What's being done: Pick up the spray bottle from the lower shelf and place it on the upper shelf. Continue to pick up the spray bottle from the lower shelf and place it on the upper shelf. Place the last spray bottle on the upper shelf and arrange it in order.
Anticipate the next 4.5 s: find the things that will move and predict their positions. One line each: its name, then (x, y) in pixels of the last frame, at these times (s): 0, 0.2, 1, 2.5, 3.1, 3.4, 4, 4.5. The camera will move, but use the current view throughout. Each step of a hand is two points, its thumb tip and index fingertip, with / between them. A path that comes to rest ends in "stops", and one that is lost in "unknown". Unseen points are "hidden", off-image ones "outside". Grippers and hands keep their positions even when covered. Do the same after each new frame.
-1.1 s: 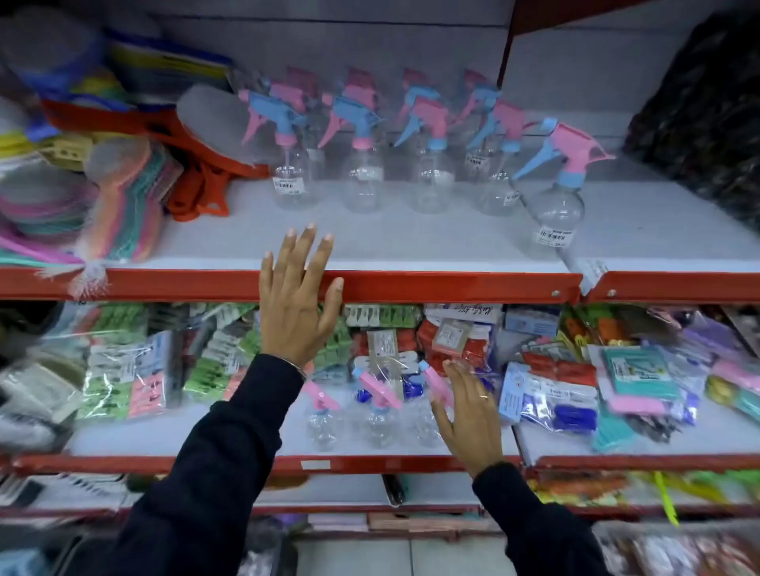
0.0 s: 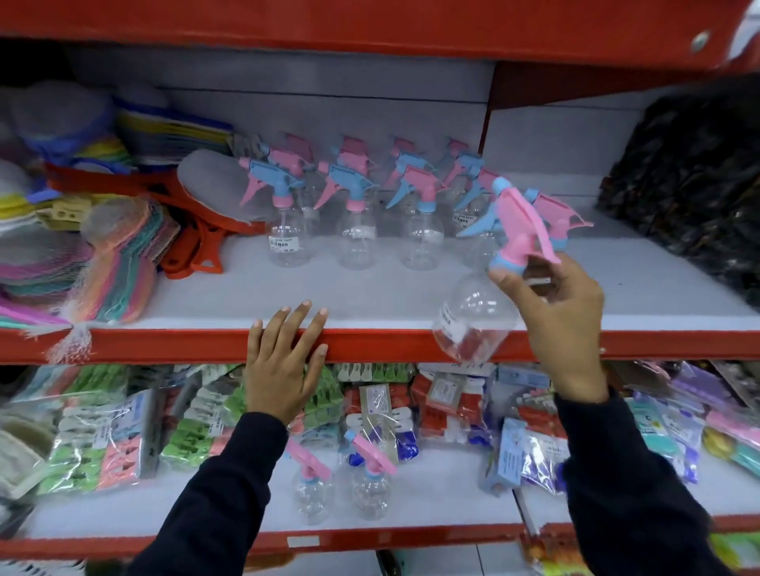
clear spray bottle with pink head: (488, 291) (460, 252) (431, 256) stops
clear spray bottle with pink head: (372, 480) (372, 480) (372, 480) (386, 321) (341, 254) stops
left hand: (320, 338)/(318, 306) (321, 338)/(317, 305) (320, 336)/(317, 304) (263, 334)/(259, 301) (263, 335)/(260, 302) (264, 335)/(262, 303) (227, 336)/(225, 303) (209, 339)/(206, 304)
right hand: (493, 269)/(507, 253) (461, 225)/(478, 223) (439, 240)/(446, 227) (387, 310)/(406, 282) (333, 236)/(357, 231) (333, 235)/(354, 232) (325, 332)/(326, 316) (296, 487)/(313, 463)

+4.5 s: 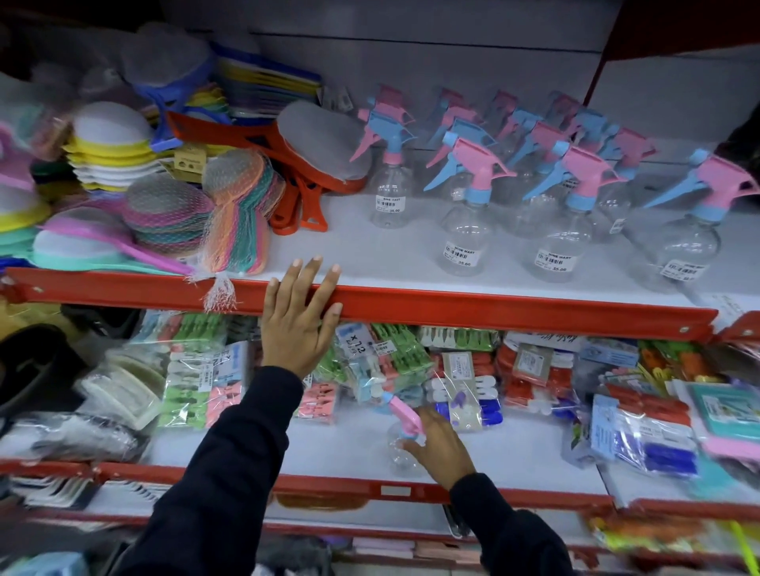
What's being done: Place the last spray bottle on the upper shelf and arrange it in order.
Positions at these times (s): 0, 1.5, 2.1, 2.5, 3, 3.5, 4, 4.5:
clear spray bottle with pink head: (406, 439) (379, 213) stops
left hand: (334, 296)/(330, 261) (335, 296)/(332, 263) (360, 249)/(339, 207) (367, 250)/(351, 205) (480, 263)/(441, 210) (521, 248)/(503, 201) (569, 265)/(528, 222) (669, 257)/(641, 212)
right hand: (398, 443)/(410, 423) (377, 193)/(391, 188) (403, 213)/(393, 232) (407, 213)/(395, 243) (507, 211)/(498, 208) (602, 232)/(582, 215) (626, 219)/(586, 214) outside

